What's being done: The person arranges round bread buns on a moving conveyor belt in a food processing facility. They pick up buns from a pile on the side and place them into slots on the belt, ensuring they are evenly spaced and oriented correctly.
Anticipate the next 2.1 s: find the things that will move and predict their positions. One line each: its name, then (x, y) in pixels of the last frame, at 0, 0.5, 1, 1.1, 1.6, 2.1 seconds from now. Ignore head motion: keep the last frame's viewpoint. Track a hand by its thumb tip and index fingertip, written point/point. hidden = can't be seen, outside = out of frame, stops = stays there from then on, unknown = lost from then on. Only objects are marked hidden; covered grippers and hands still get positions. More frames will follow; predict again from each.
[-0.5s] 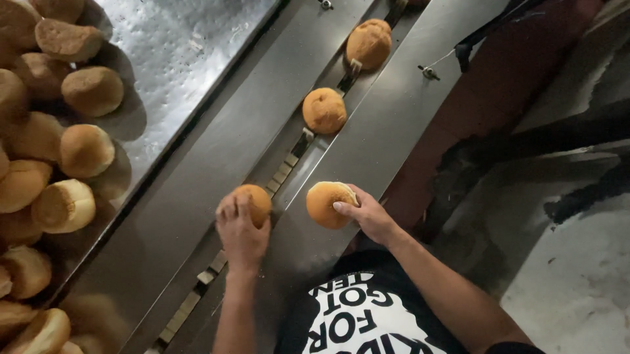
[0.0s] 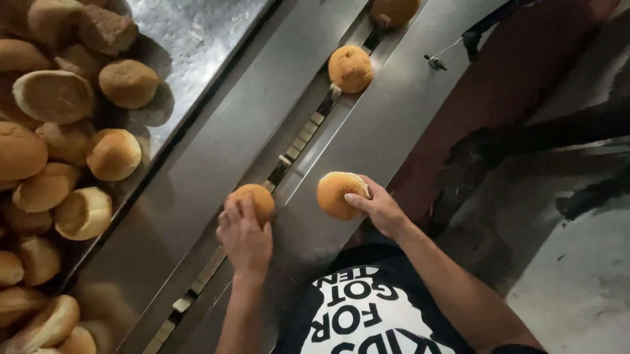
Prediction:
round golden bun: (252, 204) (303, 89) stops
golden bun with pale edge: (342, 195) (341, 102) (358, 17) stops
small round bun: (128, 84) (128, 84) (169, 85) (175, 89) (240, 207) (286, 201)
flat golden bun: (53, 96) (53, 96) (112, 98) (122, 100) (240, 223) (178, 230)
left hand: (267, 223)/(248, 195) (238, 160)/(213, 143) (188, 110)/(148, 87) (190, 120)/(157, 95) (310, 243)/(292, 200) (255, 232)/(230, 205)
right hand: (346, 198)/(345, 176) (351, 95)/(365, 80) (376, 135)/(377, 124) (380, 152)/(379, 141) (316, 190)/(308, 169) (324, 205)/(322, 167)

